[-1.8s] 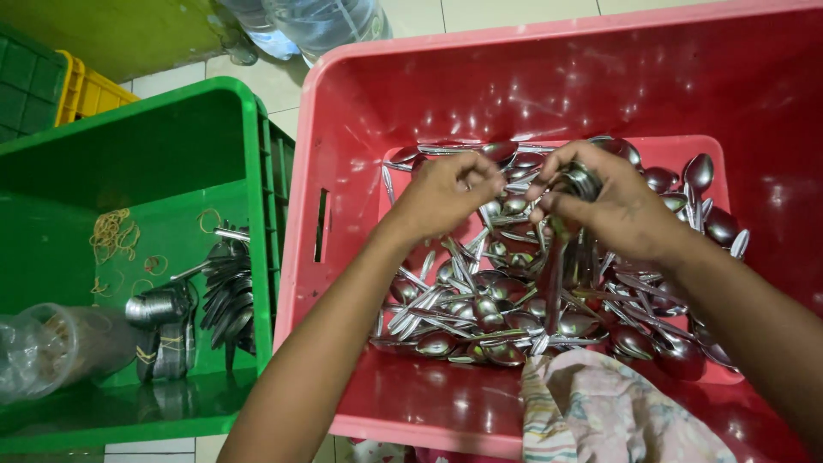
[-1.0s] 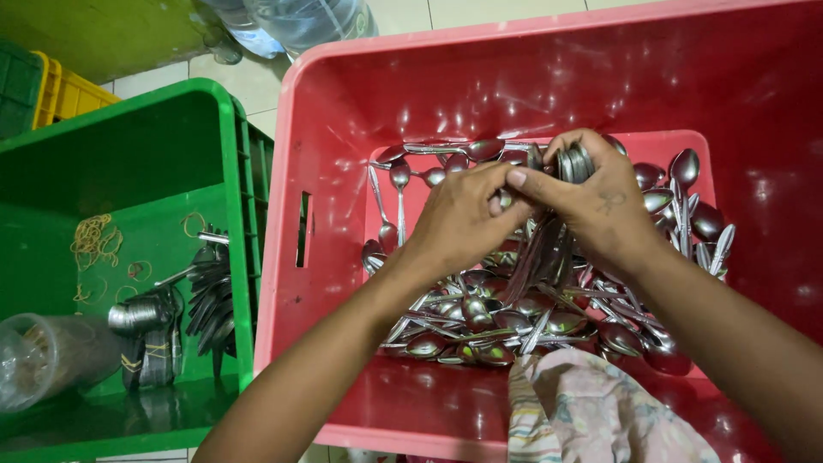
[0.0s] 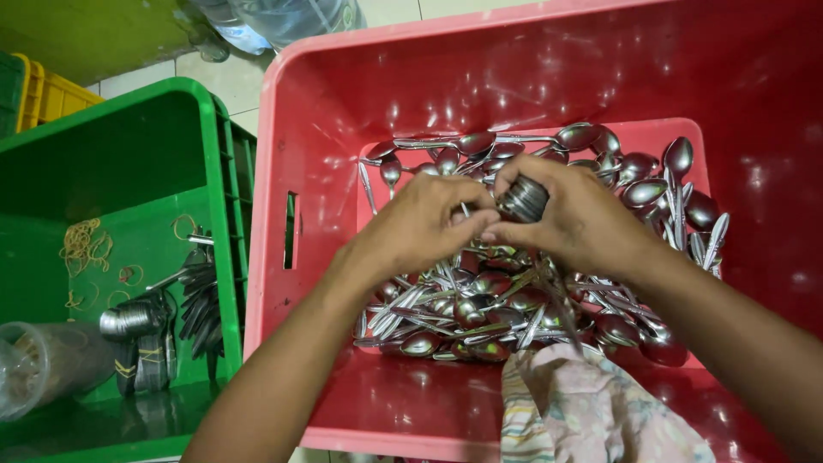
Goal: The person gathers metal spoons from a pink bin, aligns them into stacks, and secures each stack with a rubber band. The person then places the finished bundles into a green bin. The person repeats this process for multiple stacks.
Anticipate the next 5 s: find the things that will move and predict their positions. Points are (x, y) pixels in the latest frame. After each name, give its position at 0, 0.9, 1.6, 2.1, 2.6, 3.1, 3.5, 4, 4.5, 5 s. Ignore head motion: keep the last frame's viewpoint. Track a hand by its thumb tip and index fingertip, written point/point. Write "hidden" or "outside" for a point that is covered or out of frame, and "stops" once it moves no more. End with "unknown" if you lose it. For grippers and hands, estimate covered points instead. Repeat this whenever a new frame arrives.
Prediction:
stack of metal spoons: (534, 231) (553, 225) (566, 218) (581, 189) (590, 194) (604, 223) (572, 254) (576, 266) (613, 235) (613, 211)
left hand: (487, 222)/(479, 232) (483, 253)/(479, 245) (496, 192)/(498, 190) (489, 163)/(481, 147) (481, 193)/(477, 193) (473, 211)/(466, 225) (543, 249)/(531, 232) (546, 229)/(517, 215) (417, 245)/(423, 230) (487, 215)/(482, 209)
right hand: (492, 239)/(502, 205) (503, 227)/(514, 196) (523, 210)/(528, 175) (574, 133)/(568, 111) (600, 155)/(591, 121) (557, 223)/(571, 188) (563, 264)/(548, 238) (563, 250)/(541, 223) (588, 220)/(589, 196) (585, 186)/(602, 160)

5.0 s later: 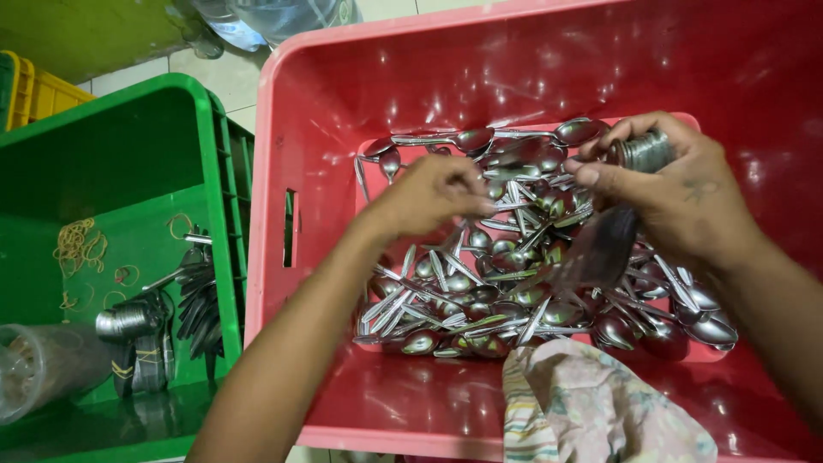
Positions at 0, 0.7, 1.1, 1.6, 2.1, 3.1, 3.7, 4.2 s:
stack of metal spoons: (617, 206) (633, 195) (628, 198) (589, 217) (605, 216) (593, 230) (624, 222) (656, 207)
left hand: (489, 212)/(483, 205) (422, 259)/(420, 261) (431, 248)/(429, 244) (522, 206)/(505, 211) (498, 194)/(502, 194) (532, 205)/(519, 189) (450, 245)/(449, 220) (403, 176)/(407, 176)
right hand: (588, 181)/(606, 154) (619, 163)/(621, 129) (603, 166)/(611, 138) (543, 230)/(561, 184) (574, 202)/(572, 165) (570, 212)/(564, 175) (628, 190)/(626, 154) (639, 161)/(648, 132)

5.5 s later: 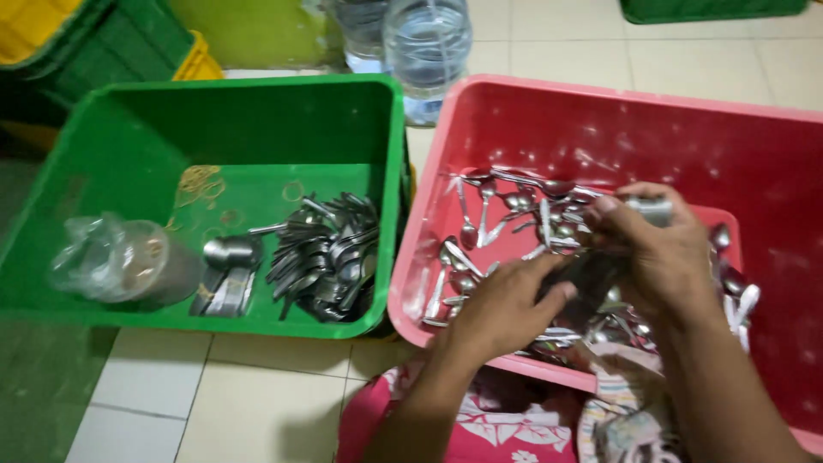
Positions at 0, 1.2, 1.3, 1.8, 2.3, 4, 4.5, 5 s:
stack of metal spoons: (607, 257) (624, 278) (621, 280) (620, 281) (615, 285) hidden hidden (704, 253)
yellow rubber band: (293, 192) (293, 192) (293, 192) (293, 192) (293, 192) (293, 192) (308, 186) (335, 120)
left hand: (564, 290)/(561, 262) (573, 311)/(568, 288) (575, 320)/(567, 296) (575, 314)/(563, 297) (568, 311)/(568, 300) (271, 185)/(266, 186) (297, 195)/(301, 196) (331, 136)/(329, 130)
right hand: (610, 204)/(623, 191) (622, 218)/(637, 215) (619, 224)/(633, 220) stops

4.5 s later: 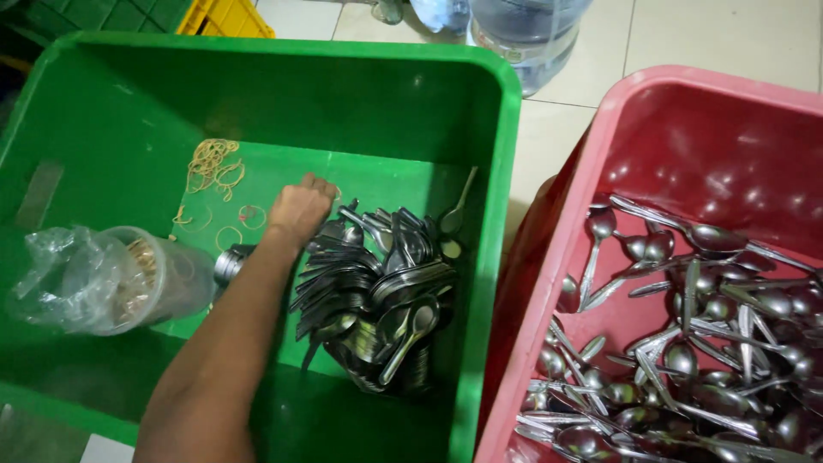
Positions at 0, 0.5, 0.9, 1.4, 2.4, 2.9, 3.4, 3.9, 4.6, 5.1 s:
yellow rubber band: (333, 193) (396, 160) hidden hidden outside outside outside outside outside outside
left hand: (319, 199)/(323, 199) (378, 167)/(375, 152) outside outside outside outside outside outside outside outside

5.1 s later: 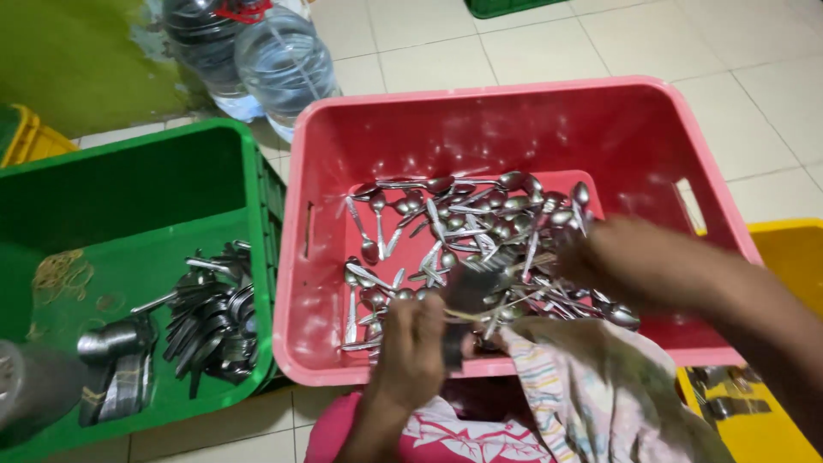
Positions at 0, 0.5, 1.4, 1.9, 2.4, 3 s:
stack of metal spoons: (465, 306) (450, 300) (457, 330) (507, 324) (508, 353) (457, 387)
yellow rubber band: (482, 315) (549, 300) (486, 357) (541, 298) (504, 351) (450, 385)
left hand: (442, 300)/(472, 331) (409, 279)/(470, 294) (425, 288)/(481, 310) (500, 330)/(481, 355) (502, 365)/(504, 357) (443, 443)/(444, 380)
right hand: (574, 282)/(590, 304) (668, 271)/(661, 220) (576, 423)/(598, 460) (553, 323)/(525, 265) (533, 373)/(533, 328) (485, 403)/(487, 368)

